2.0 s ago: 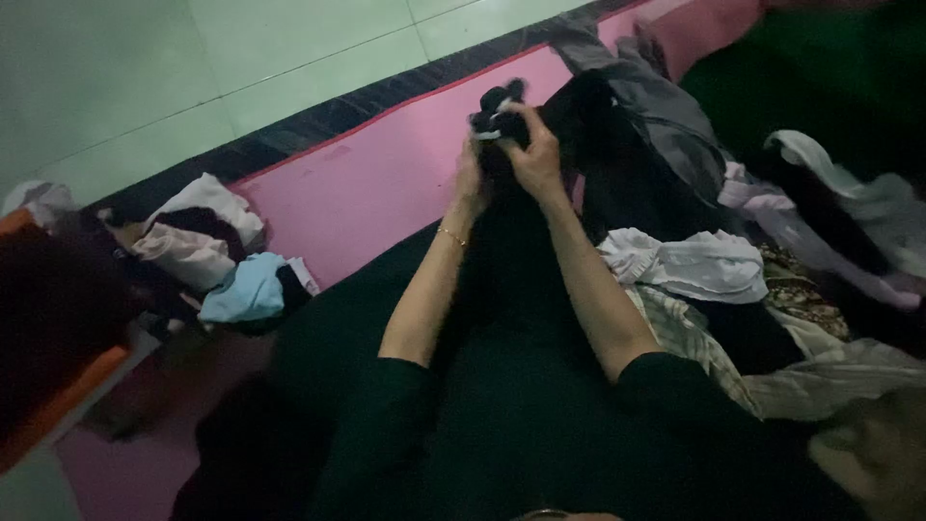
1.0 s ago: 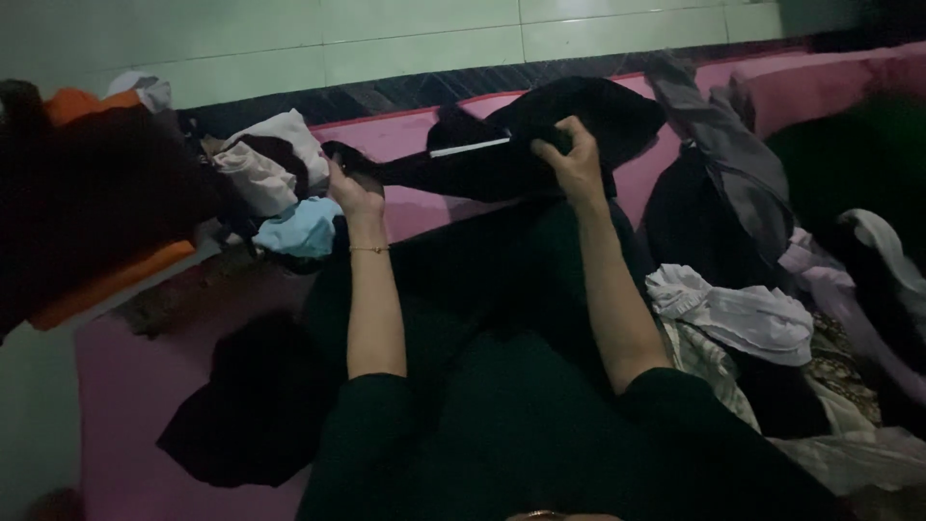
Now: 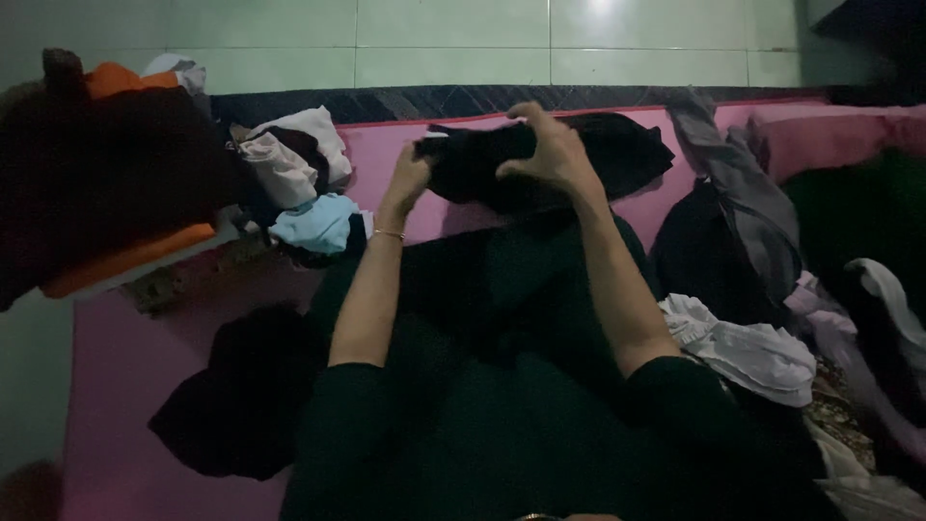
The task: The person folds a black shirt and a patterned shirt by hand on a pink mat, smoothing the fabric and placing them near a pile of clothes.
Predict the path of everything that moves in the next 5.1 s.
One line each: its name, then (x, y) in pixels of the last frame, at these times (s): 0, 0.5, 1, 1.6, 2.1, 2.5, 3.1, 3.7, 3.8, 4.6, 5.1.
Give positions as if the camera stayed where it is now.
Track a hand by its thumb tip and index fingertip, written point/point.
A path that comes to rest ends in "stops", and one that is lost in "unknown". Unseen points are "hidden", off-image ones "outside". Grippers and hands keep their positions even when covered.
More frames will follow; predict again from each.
black shirt: (521, 164) (465, 158) (473, 169) (484, 185) (483, 134) (468, 141) (467, 130) (467, 130) (466, 132) (464, 126) (465, 122)
left hand: (440, 154)/(449, 150) (382, 119)/(392, 120) (404, 148)/(390, 156) (415, 161)/(435, 164) (406, 122)/(392, 118) (453, 192)/(435, 210) (382, 148)/(375, 151) (458, 204)/(458, 192) (462, 206)/(457, 196) (479, 154)/(476, 148) (475, 149)/(477, 146)
right hand: (500, 171)/(510, 117) (526, 147)/(514, 121) (537, 164)/(532, 144) (547, 164)/(539, 166) (564, 91)/(572, 62) (519, 178)/(537, 180) (568, 109)/(579, 104) (503, 195)/(501, 181) (500, 188)/(500, 181) (494, 145)/(495, 145) (500, 139)/(497, 137)

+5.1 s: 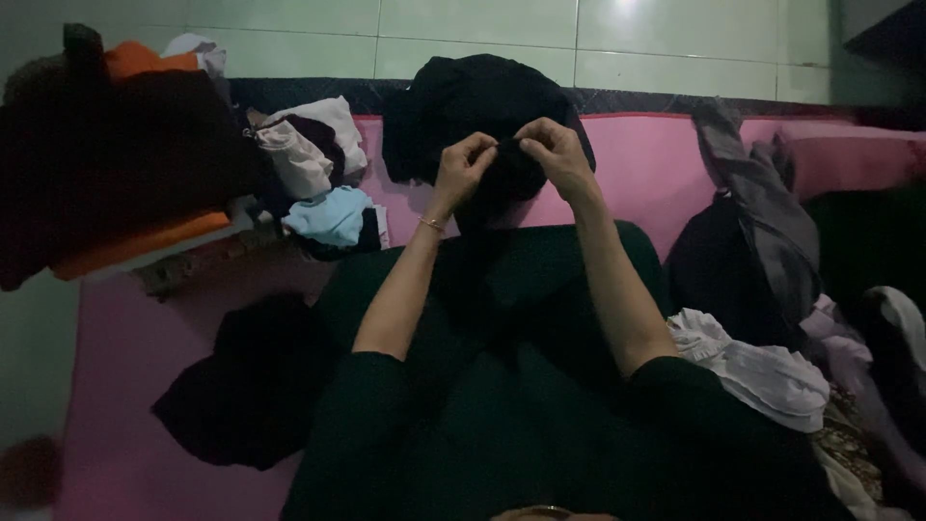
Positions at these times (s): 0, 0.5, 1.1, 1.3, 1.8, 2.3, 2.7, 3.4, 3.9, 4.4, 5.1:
black shirt: (488, 123) (483, 127) (490, 144) (479, 135) (492, 142) (491, 153) (490, 168) (495, 189) (488, 185) (491, 176) (490, 168)
left hand: (496, 151)/(497, 148) (471, 155)/(475, 156) (469, 199)/(451, 187) (502, 186)/(502, 137) (480, 149)/(485, 129) (444, 158)/(453, 137) (477, 215)/(476, 163) (466, 178)/(455, 137) (447, 134)/(457, 127) (439, 142)/(443, 135) (450, 153)/(454, 127)
right hand: (522, 143)/(518, 140) (551, 117)/(548, 115) (614, 86)/(612, 84) (542, 124)/(540, 122) (517, 184)/(520, 148) (518, 187)/(531, 144) (559, 149)/(543, 157) (543, 169)/(537, 162) (529, 162)/(539, 151) (527, 142)/(528, 128) (544, 132)/(536, 132)

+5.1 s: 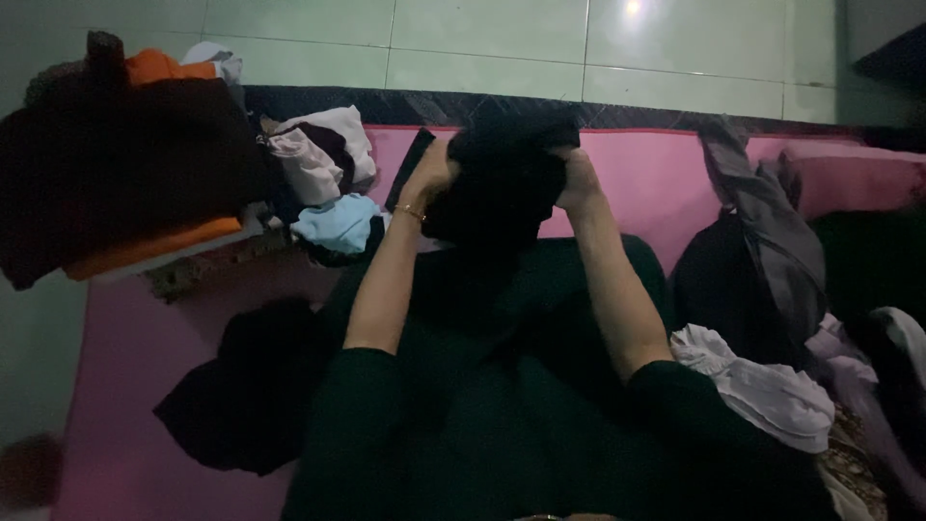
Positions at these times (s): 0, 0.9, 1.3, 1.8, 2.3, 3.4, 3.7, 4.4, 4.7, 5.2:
black shirt: (496, 177) (490, 189) (500, 184) (505, 177) (493, 176) (478, 168) (481, 161) (497, 173) stops
left hand: (457, 161)/(461, 136) (486, 153)/(501, 151) (456, 182)/(450, 165) (428, 157)/(440, 158) (451, 127)/(470, 127) (402, 126)/(408, 147) (429, 132)/(417, 147) (481, 181)/(465, 158) (476, 178)/(472, 160) (482, 175)/(478, 163)
right hand: (550, 142)/(542, 142) (504, 163)/(514, 141) (637, 118)/(634, 109) (692, 107)/(692, 98) (519, 151)/(520, 145) (555, 121)/(544, 113) (562, 134)/(557, 136) (498, 174)/(507, 184) (502, 177)/(502, 164) (511, 178)/(502, 162)

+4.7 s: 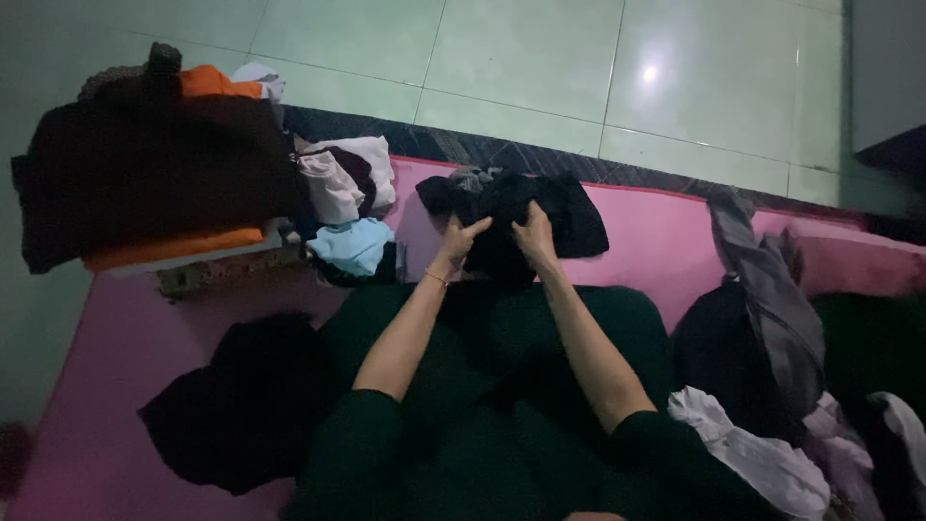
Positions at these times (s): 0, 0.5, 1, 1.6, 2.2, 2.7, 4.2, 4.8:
left hand: (490, 219)/(487, 201) (496, 217)/(492, 205) (483, 209)/(486, 198) (427, 193)/(412, 191) (426, 201)/(410, 184) (545, 172)/(545, 168) (497, 173)/(502, 184) (504, 182)/(509, 191)
right hand: (514, 220)/(515, 208) (521, 220)/(514, 204) (525, 232)/(509, 215) (576, 196)/(576, 183) (657, 180)/(656, 172) (567, 187)/(569, 160) (564, 194)/(571, 191) (581, 198)/(575, 199)

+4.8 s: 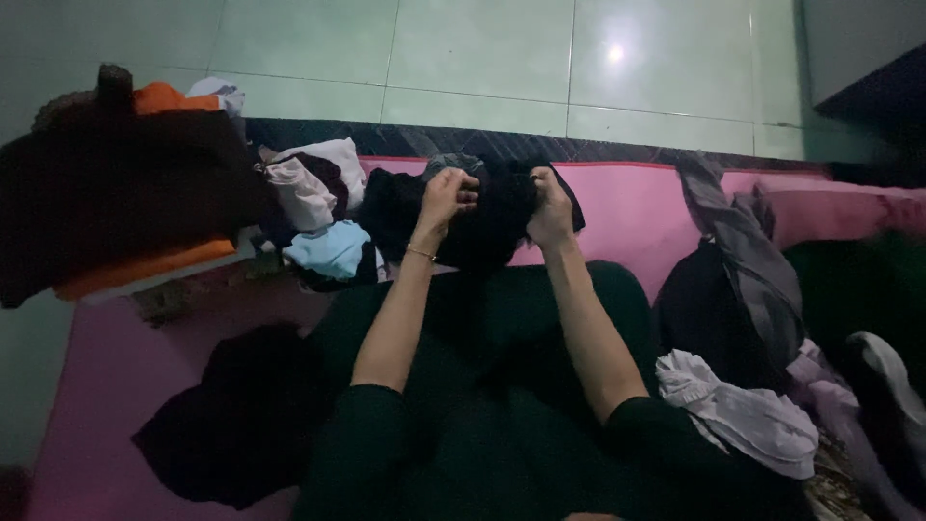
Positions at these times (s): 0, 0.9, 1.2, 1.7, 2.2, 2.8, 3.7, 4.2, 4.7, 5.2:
black shirt: (485, 210) (482, 210) (475, 201) (471, 200) (476, 200) (468, 210) (472, 216) (468, 214) (479, 192) (489, 187)
left hand: (465, 170)/(472, 179) (485, 174)/(481, 190) (437, 128)/(449, 130) (453, 149)/(466, 133) (479, 171)/(471, 127) (453, 168)/(445, 155) (453, 205)/(461, 192) (436, 197)/(444, 177) (390, 159)/(388, 146) (388, 154)/(387, 160)
right hand: (538, 176)/(532, 178) (505, 204)/(512, 191) (532, 183)/(534, 174) (484, 184)/(498, 147) (517, 149)/(511, 153) (506, 200)/(501, 176) (493, 194)/(506, 150) (509, 221)/(502, 206) (574, 168)/(571, 147) (629, 135)/(630, 128)

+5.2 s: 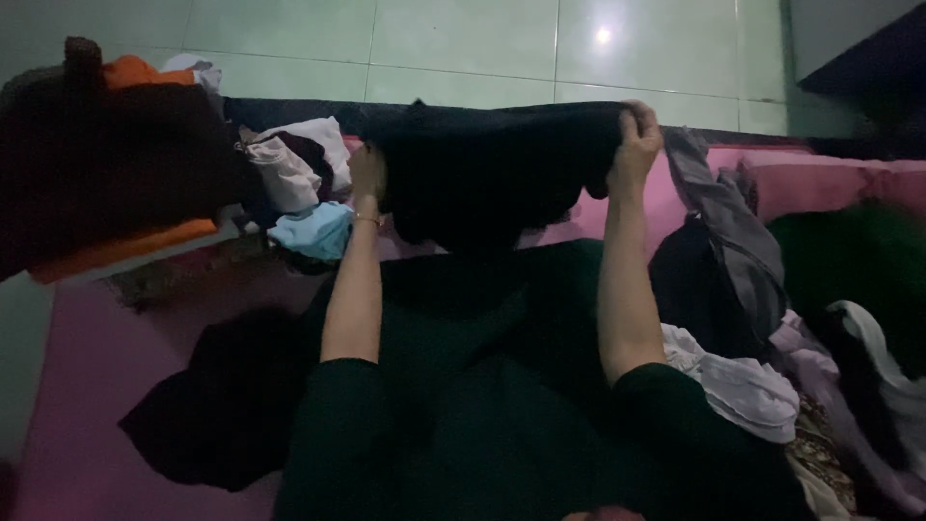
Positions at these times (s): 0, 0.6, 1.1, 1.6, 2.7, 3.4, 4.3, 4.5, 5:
black shirt: (480, 166) (478, 194) (476, 195) (475, 192) (468, 160) (467, 162) (457, 168) (458, 173) (465, 173)
left hand: (377, 134)/(375, 140) (390, 180)/(372, 150) (447, 167)/(432, 162) (419, 140)/(420, 129) (356, 84)/(361, 73) (345, 102)/(345, 94) (346, 94)/(354, 77) (359, 100)/(368, 81) (396, 118)/(387, 107)
right hand: (621, 112)/(621, 104) (586, 154)/(585, 147) (501, 192)/(496, 170) (515, 169)/(521, 145) (593, 140)/(591, 127) (625, 124)/(611, 111) (557, 145)/(550, 136) (533, 162)/(531, 158) (559, 128)/(563, 123)

